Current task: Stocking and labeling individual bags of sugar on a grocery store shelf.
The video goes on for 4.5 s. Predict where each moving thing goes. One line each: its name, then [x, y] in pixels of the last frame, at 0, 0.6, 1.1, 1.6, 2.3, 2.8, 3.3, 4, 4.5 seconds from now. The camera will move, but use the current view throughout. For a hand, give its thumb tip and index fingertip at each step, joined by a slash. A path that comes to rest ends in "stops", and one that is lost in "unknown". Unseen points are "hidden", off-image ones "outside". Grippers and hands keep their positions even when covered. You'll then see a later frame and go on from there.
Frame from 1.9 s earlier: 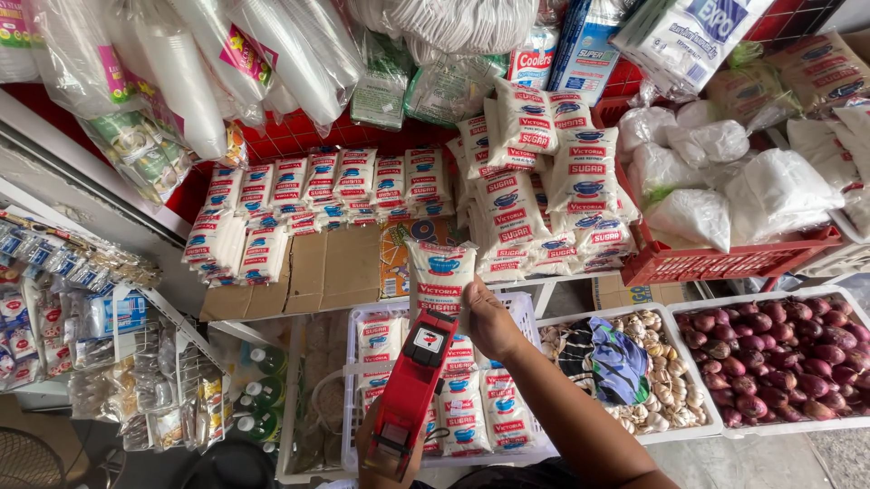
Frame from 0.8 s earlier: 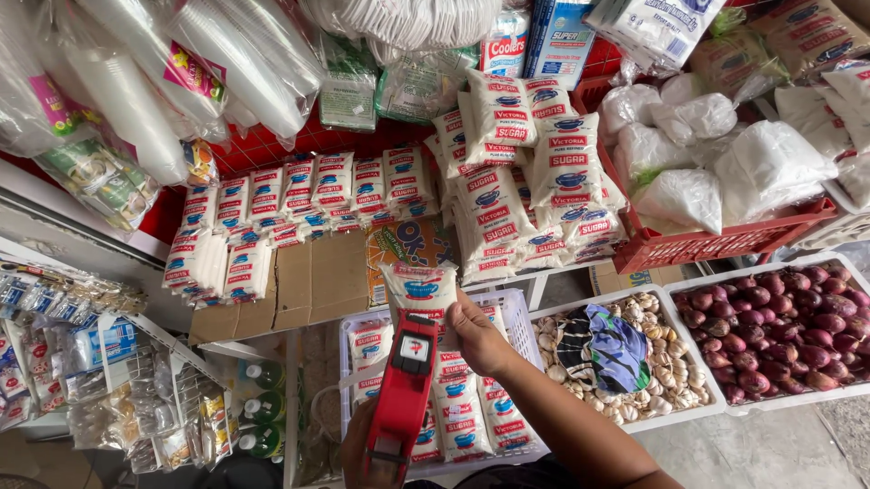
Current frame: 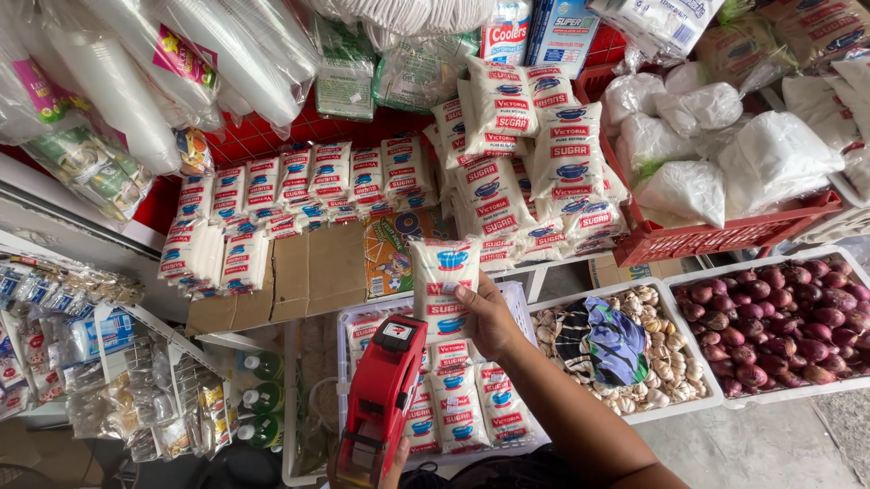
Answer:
red price label gun: [379, 401] [321, 415] [250, 448] [262, 426] [263, 408] [275, 413] [285, 417] [316, 376] [367, 377]
small Victoria sugar bag: [444, 287] [409, 329] [409, 400] [404, 410] stops
small Victoria sugar bag: [243, 261] [243, 261] [243, 261] [243, 261] [243, 261] [276, 259] [268, 280] [362, 280] [381, 300]
left hand: [404, 444]/[371, 420] [359, 448]/[339, 427] [310, 470]/[291, 465] [304, 453]/[282, 443] [286, 444]/[264, 422] unknown
right hand: [457, 290]/[445, 269] [425, 313]/[419, 315] [396, 397]/[387, 404] [406, 405]/[419, 412] [296, 281]/[311, 283] [295, 268]/[319, 264] [302, 271]/[311, 272] [399, 293]/[392, 251] [395, 266]/[395, 255]

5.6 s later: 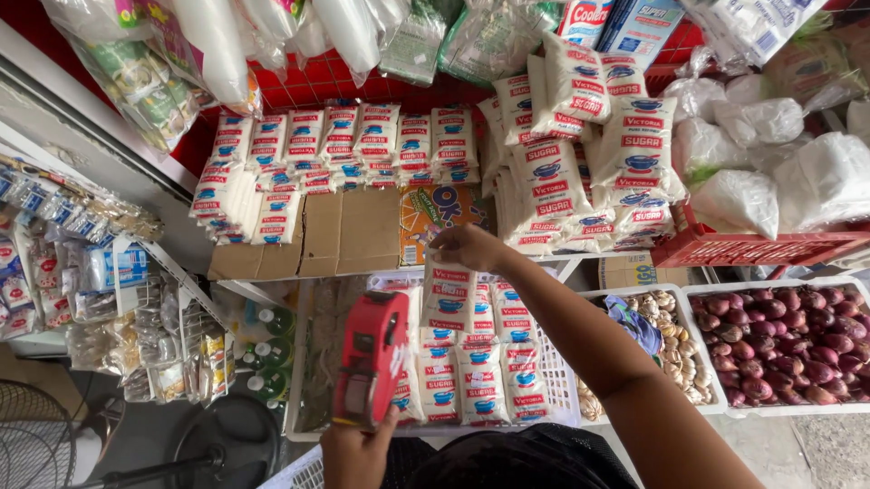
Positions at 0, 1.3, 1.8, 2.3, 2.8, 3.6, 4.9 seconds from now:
red price label gun: [371, 356] [347, 375] [319, 369] [293, 344] [301, 348] [339, 346] [423, 308]
small Victoria sugar bag: [449, 293] [441, 321] hidden hidden hidden [420, 305] [420, 305]
small Victoria sugar bag: [276, 217] [276, 217] [276, 217] [305, 222] [308, 224] [386, 240] [462, 248]
left hand: [394, 408]/[383, 390] [371, 421]/[355, 404] [340, 411]/[324, 390] [305, 382]/[290, 364] [309, 387]/[301, 368] [356, 390]/[344, 360] [439, 365]/[429, 352]
right hand: [436, 257]/[431, 247] [427, 326]/[430, 317] [343, 268]/[346, 264] [329, 252]/[344, 255] [329, 242]/[335, 242] [428, 231]/[402, 231] [482, 242]/[458, 236]

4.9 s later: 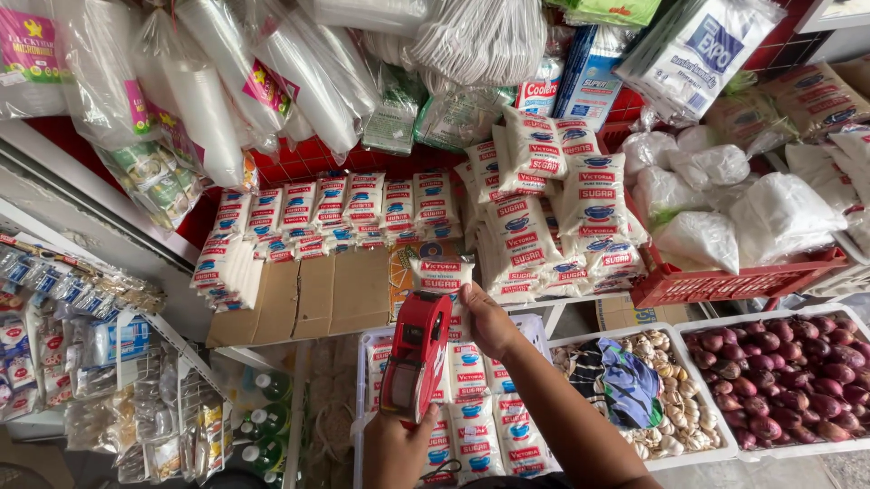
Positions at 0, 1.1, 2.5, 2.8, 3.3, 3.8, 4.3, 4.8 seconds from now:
red price label gun: [415, 353] [327, 404] [323, 408] [281, 402] [250, 389] [233, 388] [251, 380] [323, 360]
small Victoria sugar bag: [443, 292] [435, 425] [438, 441] stops
small Victoria sugar bag: [213, 264] [213, 264] [213, 264] [213, 264] [213, 264] [235, 263] [276, 261] [426, 233]
left hand: [433, 409]/[423, 398] [361, 448]/[350, 442] [353, 450]/[344, 447] [309, 442]/[292, 426] [269, 426]/[252, 409] [253, 423]/[242, 405] [270, 421]/[248, 393] [339, 411]/[329, 378]
right hand: [466, 286]/[444, 282] [436, 409]/[429, 412] [393, 382]/[391, 385] [350, 326]/[354, 345] [261, 285]/[299, 291] [287, 281]/[307, 283] [358, 244]/[365, 235] [495, 219]/[479, 213]

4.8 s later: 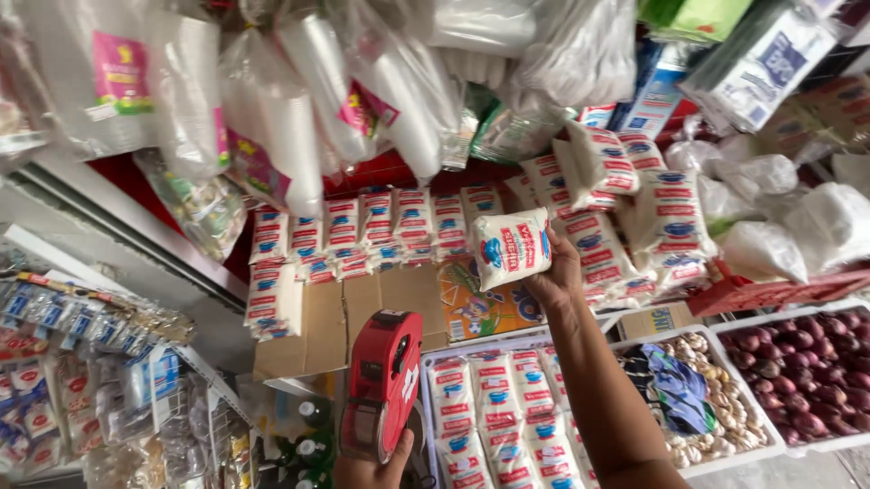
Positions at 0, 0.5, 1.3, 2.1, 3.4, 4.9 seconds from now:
red price label gun: [382, 383] [428, 353] [435, 373] [472, 377] [436, 405] [345, 444]
small Victoria sugar bag: [513, 247] [507, 285] [515, 285] [535, 320] [533, 360] [525, 367]
left hand: [406, 436]/[390, 402] [457, 406]/[444, 412] [469, 427]/[459, 432] [503, 426]/[484, 411] [474, 459]/[458, 449] [383, 485]/[362, 475]
right hand: [549, 226]/[530, 220] [532, 259]/[514, 257] [542, 260]/[503, 257] [527, 289]/[498, 292] [511, 345]/[506, 341] [399, 347]/[402, 353]

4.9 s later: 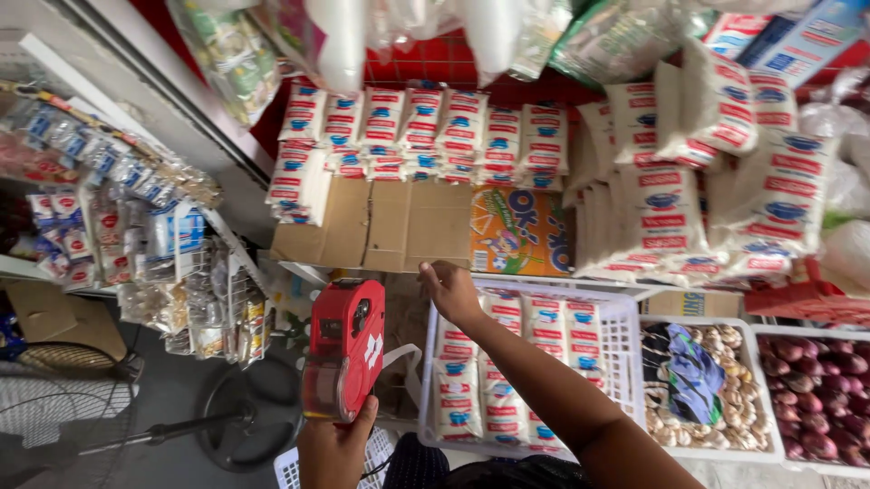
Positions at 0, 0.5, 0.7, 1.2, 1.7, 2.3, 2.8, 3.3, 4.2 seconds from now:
red price label gun: [344, 349] [298, 328] [295, 324] [302, 318] [379, 303] [505, 310] [534, 325] [535, 342] [437, 346]
small Victoria sugar bag: [291, 174] [291, 174] [299, 175] [324, 190] [460, 208] [628, 274] [675, 309] [703, 312] [593, 354]
left hand: [372, 397]/[355, 381] [321, 371]/[308, 357] [316, 365]/[306, 351] [321, 361]/[310, 344] [390, 355]/[384, 329] [512, 371]/[497, 370] [545, 383]/[525, 381] [537, 403]/[522, 397] [459, 405]/[444, 394]
right hand: [420, 267]/[423, 275] [333, 226]/[363, 226] [333, 218]/[354, 227] [390, 217]/[387, 217] [470, 270]/[478, 220] [595, 268]/[576, 237] [611, 279]/[594, 244] [633, 282]/[617, 246] [550, 343]/[548, 340]

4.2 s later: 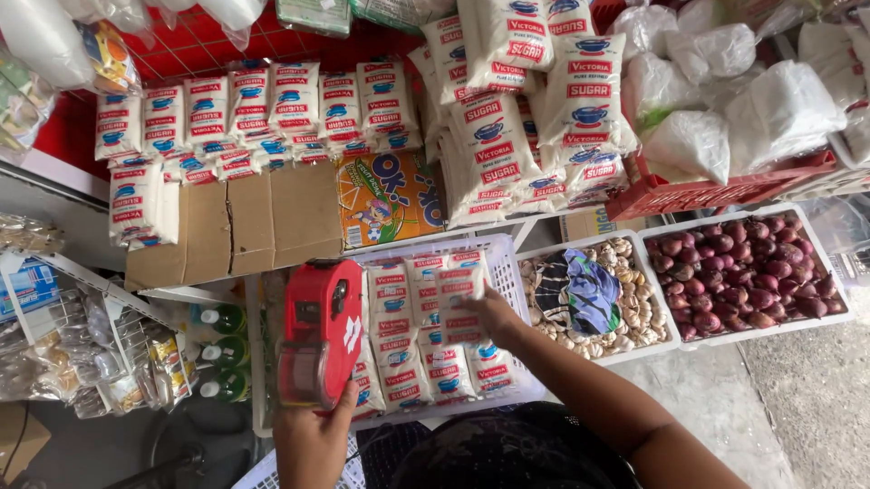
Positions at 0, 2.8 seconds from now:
red price label gun: [321, 333] [354, 283]
small Victoria sugar bag: [132, 197] [394, 199]
left hand: [354, 384]/[342, 377] [383, 337]/[369, 317]
right hand: [461, 297]/[461, 295] [421, 203]/[385, 195]

